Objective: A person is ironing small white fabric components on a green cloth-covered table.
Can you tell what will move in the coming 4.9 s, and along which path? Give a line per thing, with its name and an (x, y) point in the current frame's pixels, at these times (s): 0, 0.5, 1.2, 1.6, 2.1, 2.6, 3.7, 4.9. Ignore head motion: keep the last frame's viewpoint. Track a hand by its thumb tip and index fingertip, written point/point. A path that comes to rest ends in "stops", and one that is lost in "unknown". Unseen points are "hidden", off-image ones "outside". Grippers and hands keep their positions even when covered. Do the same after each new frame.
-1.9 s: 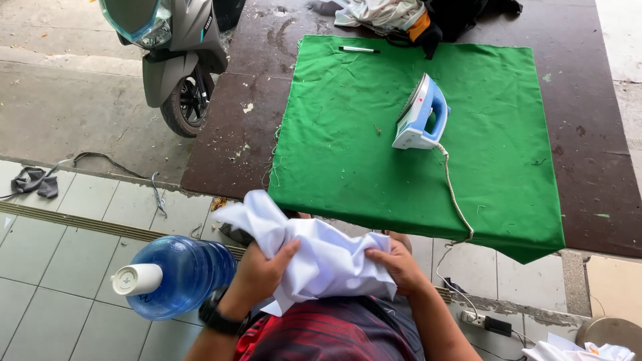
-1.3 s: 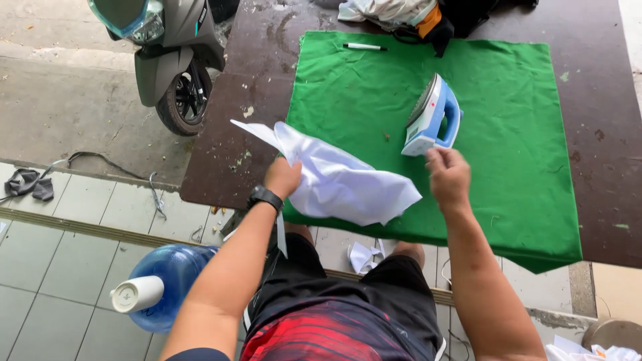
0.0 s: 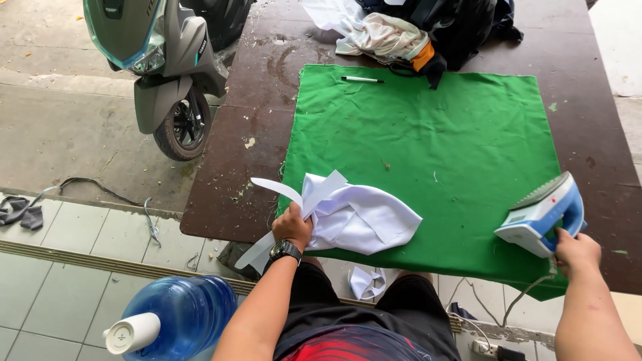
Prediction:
blue and white steam iron: (544, 216) (551, 225) (559, 220) stops
large white fabric piece: (361, 219) (361, 218) (358, 219) (358, 217) (352, 217) (380, 210) (389, 198) (385, 225)
wide white collar strip with angled ends: (299, 213) (301, 213) (304, 200) (290, 209) (261, 209) (285, 195) hidden hidden
narrow white strip with rounded ends: (283, 189) (282, 193) (281, 180) (272, 196) (273, 186) (273, 176) hidden hidden
left hand: (308, 211)/(297, 212) (307, 211)/(297, 213) (302, 212)/(294, 213) (311, 211)/(299, 218) (278, 215)/(275, 219) (298, 211)/(292, 216) (281, 124)/(282, 123) (312, 176)/(303, 176)
right hand: (557, 228)/(556, 243) (562, 242)/(555, 252) (595, 261)/(597, 267) (419, 229)/(441, 221) (434, 211)/(435, 208) (473, 218)/(473, 216) (507, 253)/(506, 261) (480, 214)/(488, 214)

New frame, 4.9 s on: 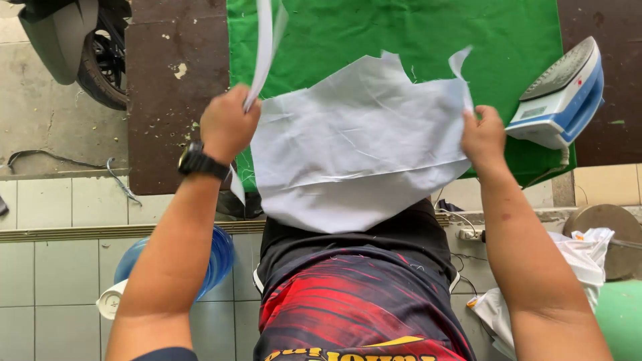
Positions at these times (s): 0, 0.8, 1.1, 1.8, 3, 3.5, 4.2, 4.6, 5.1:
large white fabric piece: (359, 145) (363, 144) (362, 152) (363, 151) (375, 154) (387, 44) (375, 117) (372, 115) (375, 122)
narrow white strip with rounded ends: hidden hidden hidden hidden hidden (152, 30) (293, 154) (295, 157) hidden
left hand: (259, 103)/(250, 105) (261, 198)/(263, 201) (251, 200)/(253, 202) (269, 198)/(263, 200) (193, 134)/(192, 128) (219, 94)/(210, 104) (258, 171)/(257, 162) (271, 167)/(264, 150) (317, 208)/(324, 196)
right hand: (466, 112)/(475, 109) (480, 166)/(478, 163) (487, 161)/(486, 156) (489, 159)/(486, 156) (583, 98)/(576, 95) (531, 82)/(524, 79) (474, 155)/(480, 151) (407, 161)/(432, 138) (333, 231)/(341, 178)

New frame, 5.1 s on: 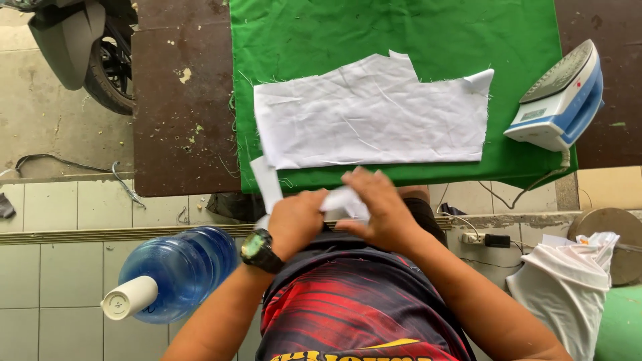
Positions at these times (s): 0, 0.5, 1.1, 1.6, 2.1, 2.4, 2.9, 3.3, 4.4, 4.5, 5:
wide white collar strip with angled ends: hidden hidden hidden hidden hidden hidden hidden hidden (359, 149) (363, 125) (353, 95)
left hand: (320, 207)/(326, 196) (296, 209)/(299, 200) (316, 261)/(310, 257) (303, 261)/(302, 253) (304, 259)/(298, 255) (302, 263)/(294, 256) (292, 267)/(288, 260) (294, 266)/(289, 259) (315, 151)/(316, 140) (317, 126)/(318, 112) (305, 118)/(302, 89)
right hand: (335, 231)/(344, 178) (353, 224)/(347, 206) (330, 151)/(334, 156) (324, 145)/(336, 121) (292, 164)/(307, 141) (286, 142)/(310, 117) (271, 138)/(293, 112) (266, 143)/(288, 118) (413, 159)/(409, 148) (417, 130)/(416, 118) (413, 98)/(412, 94)

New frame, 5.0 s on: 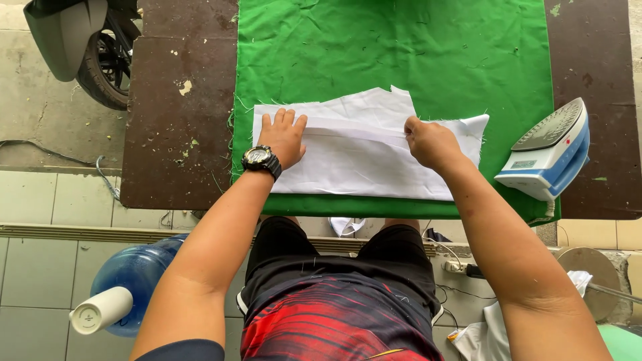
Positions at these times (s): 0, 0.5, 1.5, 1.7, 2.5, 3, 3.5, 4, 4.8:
narrow white strip with rounded ends: hidden (369, 184) (383, 199) (383, 200) (382, 196) (422, 220) (370, 272) (348, 278) (358, 207)
left hand: (303, 147)/(303, 118) (336, 152)/(344, 148) (274, 136)/(272, 141) (236, 114)/(240, 120) (263, 199)/(254, 205) (141, 195)/(145, 197) (375, 285)/(376, 257) (284, 263)/(290, 265) (267, 197)/(264, 198)
right hand: (411, 138)/(410, 134) (396, 183)/(388, 183) (410, 198)/(411, 188) (408, 199)/(411, 189) (411, 196)/(410, 186) (445, 229)/(437, 213) (378, 278)/(371, 254) (388, 306)/(392, 282) (453, 223)/(455, 218)

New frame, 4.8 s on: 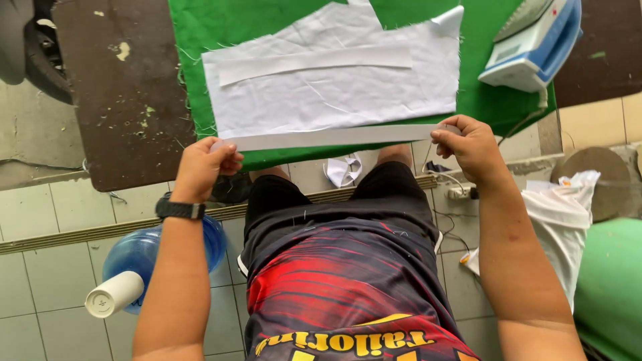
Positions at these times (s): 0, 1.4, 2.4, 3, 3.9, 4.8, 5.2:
narrow white strip with rounded ends: (331, 137) (330, 112) stops
left hand: (234, 146)/(232, 149) (246, 133)/(242, 118) (305, 152)/(284, 117) (258, 130)/(262, 114) (244, 138)/(242, 134) (271, 156)/(262, 135) (273, 158)/(262, 137)
right hand: (435, 134)/(437, 128) (466, 97)/(465, 92) (429, 104)/(424, 97) (430, 106)/(425, 95) (436, 102)/(439, 95) (443, 117)/(433, 101) (445, 121)/(435, 100)

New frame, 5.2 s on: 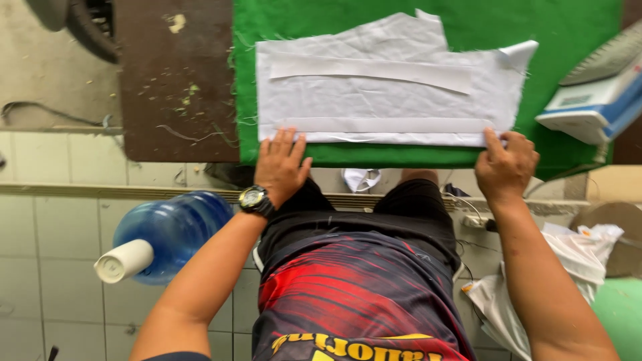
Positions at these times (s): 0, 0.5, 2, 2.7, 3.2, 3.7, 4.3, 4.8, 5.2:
blue and white steam iron: (594, 90) (594, 90) (621, 77) (482, 162) (459, 171) (451, 173) stops
left hand: (310, 159)/(304, 136) (311, 158)/(305, 136) (312, 201)/(309, 186) (330, 218)/(331, 202) stops
right hand: (493, 154)/(487, 131) (495, 152)/(488, 129) (622, 85)/(641, 88) (496, 173)/(514, 176) (479, 179)/(484, 190) (475, 178)/(480, 191) (469, 184)/(486, 202) (463, 182)/(482, 194) (466, 182)/(479, 191)

